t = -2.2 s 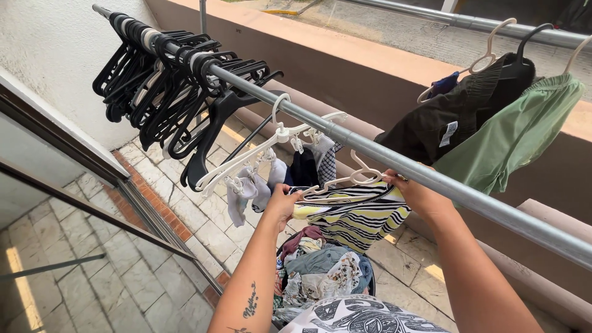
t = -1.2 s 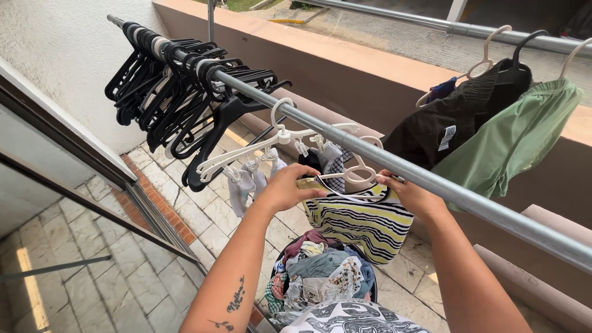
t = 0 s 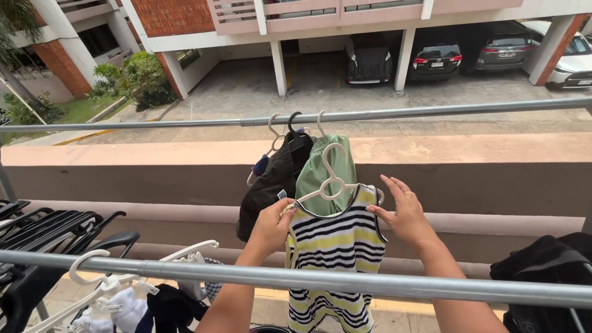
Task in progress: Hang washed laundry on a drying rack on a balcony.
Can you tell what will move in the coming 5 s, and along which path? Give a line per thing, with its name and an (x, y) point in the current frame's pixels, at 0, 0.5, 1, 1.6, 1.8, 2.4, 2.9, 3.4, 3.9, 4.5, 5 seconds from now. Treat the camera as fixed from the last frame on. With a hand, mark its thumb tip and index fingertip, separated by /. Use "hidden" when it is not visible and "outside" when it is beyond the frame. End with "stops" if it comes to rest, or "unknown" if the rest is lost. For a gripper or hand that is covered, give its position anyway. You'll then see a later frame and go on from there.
yellow and black striped top: (335, 254) (350, 175) (340, 214) stops
small white plastic hanger: (332, 185) (348, 127) (352, 127) hidden hidden hidden hidden hidden hidden hidden hidden
left hand: (298, 211)/(303, 212) (338, 152)/(335, 149) (297, 280)/(289, 255) outside outside outside outside outside outside outside outside/(81, 307)
right hand: (370, 207)/(383, 177) (379, 243)/(377, 230) (311, 298)/(306, 285) outside outside outside (184, 291)/(184, 302) (176, 327)/(179, 324) (223, 260)/(226, 266) (253, 218)/(259, 211) (103, 314)/(98, 308)

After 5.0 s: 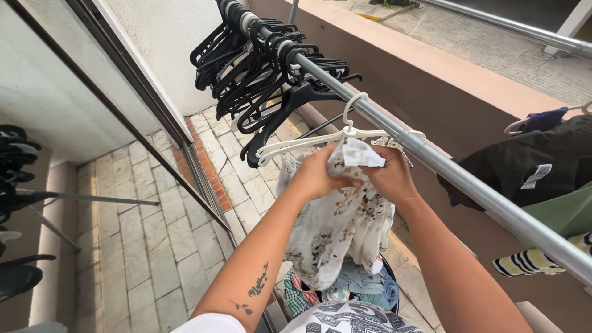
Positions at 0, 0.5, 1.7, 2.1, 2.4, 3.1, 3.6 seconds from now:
white leaf-print cloth: (338, 213) (383, 206) (369, 229) (370, 242) (387, 221) (394, 224) (396, 222)
wide black suit hanger: (296, 97) (296, 97) (296, 97) (296, 97) (296, 97) (297, 84) (279, 76)
left hand: (357, 185)/(345, 149) (295, 255)/(293, 235) (295, 222)/(290, 224) (340, 206)/(343, 198) (266, 109)/(268, 110) (279, 129)/(272, 114) (260, 117)/(256, 102)
right hand: (355, 164)/(353, 158) (394, 150)/(392, 147) (443, 180)/(445, 184) (363, 237)/(370, 233) (399, 200)/(399, 209) (416, 191)/(400, 197) (410, 189)/(397, 197)

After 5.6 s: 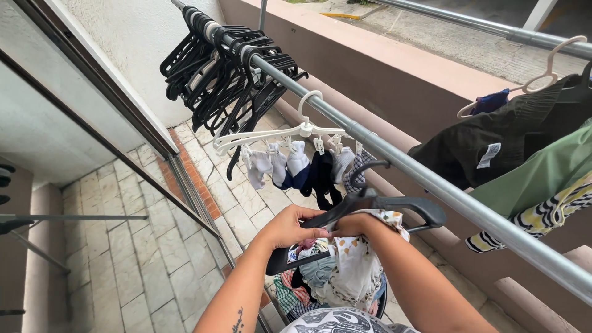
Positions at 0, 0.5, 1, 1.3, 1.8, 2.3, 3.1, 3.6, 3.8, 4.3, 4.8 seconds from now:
white leaf-print cloth: (356, 264) (354, 256) (389, 240) (396, 241) (384, 222) (377, 212) (393, 213) (355, 223) (368, 232) (376, 232) (371, 243)
wide black suit hanger: (356, 203) (359, 203) (372, 174) (371, 172) (357, 163) (344, 150) (393, 155) (360, 152) (361, 152) (359, 153) (382, 175)
left hand: (327, 240)/(333, 222) (332, 229)/(332, 219) (353, 198)/(356, 204) (350, 190)/(341, 187) (346, 187)/(335, 182) (336, 177)/(333, 185) (372, 176)/(362, 169) (343, 176)/(342, 171) (341, 175)/(339, 167) (343, 177)/(338, 168) (351, 209)/(347, 197)
right hand: (325, 228)/(335, 224) (383, 238)/(389, 215) (387, 268)/(403, 247) (408, 238)/(441, 221) (412, 213)/(421, 206) (382, 222)/(392, 215) (344, 229)/(343, 206) (405, 209)/(404, 210) (436, 191)/(425, 190) (426, 215)/(424, 213) (392, 206)/(399, 202)

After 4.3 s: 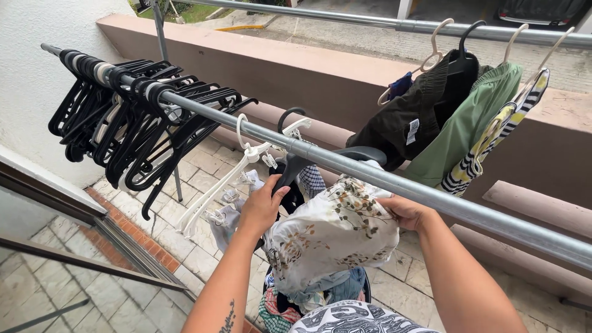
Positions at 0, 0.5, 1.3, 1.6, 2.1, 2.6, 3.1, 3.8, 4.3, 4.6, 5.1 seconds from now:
white leaf-print cloth: (333, 231) (332, 244) (327, 230) (349, 243) (334, 225) (352, 237) (340, 248) (341, 231) (335, 238) (345, 210) (327, 229)
wide black suit hanger: (298, 162) (325, 177) (302, 161) (323, 174) (319, 169) (317, 170) (344, 189) (354, 180) (339, 174) (318, 168) (321, 168)
left hand: (289, 189)/(282, 180) (305, 218)/(298, 206) (299, 195)/(285, 195) (321, 229)/(307, 203) (301, 211)/(295, 194) (317, 225)/(296, 191) (317, 231)/(312, 212) (332, 225)/(319, 203) (327, 215)/(314, 198) (307, 211)/(296, 196) (314, 213)/(301, 199)
right hand: (372, 202)/(370, 200) (342, 203)/(347, 196) (366, 217)/(364, 214) (367, 195)/(345, 203) (384, 178)/(377, 178) (392, 197)/(376, 202) (357, 198)/(349, 204) (354, 210)/(345, 205) (371, 189)/(368, 190) (406, 171)/(401, 169) (360, 201)/(377, 207)

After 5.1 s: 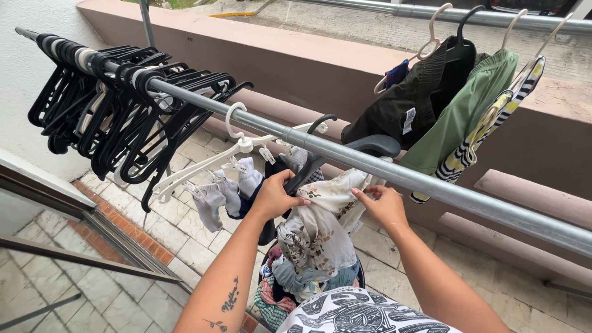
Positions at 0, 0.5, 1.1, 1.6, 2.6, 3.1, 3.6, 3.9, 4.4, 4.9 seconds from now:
white leaf-print cloth: (322, 220) (326, 222) (335, 209) (339, 210) (315, 212) (320, 207) (310, 226) (336, 221) (378, 215) (441, 242)
wide black suit hanger: (314, 159) (315, 161) (327, 140) (337, 131) (317, 127) (323, 125) (322, 153) (342, 149) (433, 143) (515, 156)
left hand: (309, 204)/(295, 191) (311, 187)/(297, 184) (313, 169)/(304, 166) (321, 158)/(311, 154) (303, 159)/(291, 159) (308, 160)/(296, 161) (305, 180)/(296, 177) (324, 179)/(318, 172) (399, 178)/(391, 170) (478, 186)/(465, 185)
right hand: (354, 191)/(372, 197) (345, 184)/(336, 187) (365, 173)/(386, 165) (295, 247)/(306, 240) (298, 293)/(310, 287) (287, 229)/(293, 219) (375, 172)/(388, 175) (397, 172)/(403, 171) (388, 202)/(397, 206) (449, 219)/(452, 227)

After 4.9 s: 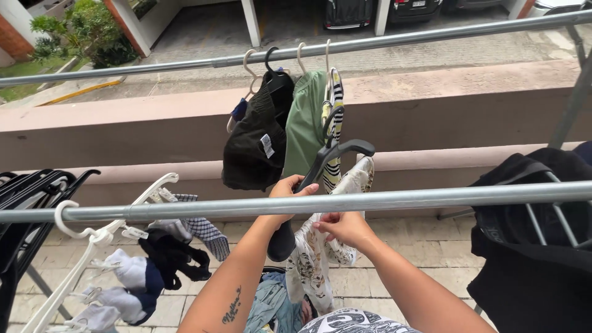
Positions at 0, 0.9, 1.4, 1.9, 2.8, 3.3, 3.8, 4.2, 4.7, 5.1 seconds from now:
white leaf-print cloth: (319, 245) (488, 151) (491, 159) (511, 144) (476, 120) (442, 181) hidden hidden hidden hidden
wide black suit hanger: (326, 155) (537, 60) (544, 57) (539, 65) (490, 79) hidden hidden hidden hidden hidden
grey-blue garment: (273, 301) (273, 301) (273, 301) (273, 301) (273, 301) (273, 301) (273, 301) (176, 317) outside outside
left hand: (318, 188)/(313, 189) (482, 129)/(464, 109) (493, 133)/(482, 116) (446, 144)/(436, 130) (369, 185)/(362, 177) (273, 278)/(269, 275) outside (237, 320)/(230, 320) (110, 298)/(105, 293) (155, 286)/(117, 283)
right hand: (314, 224)/(322, 228) (490, 119)/(521, 107) (514, 103)/(548, 84) (515, 126)/(545, 103) (432, 141)/(474, 127) (287, 276)/(277, 255) (269, 320)/(260, 313) (262, 328)/(257, 319) (193, 304)/(193, 289) (132, 238)/(132, 253)

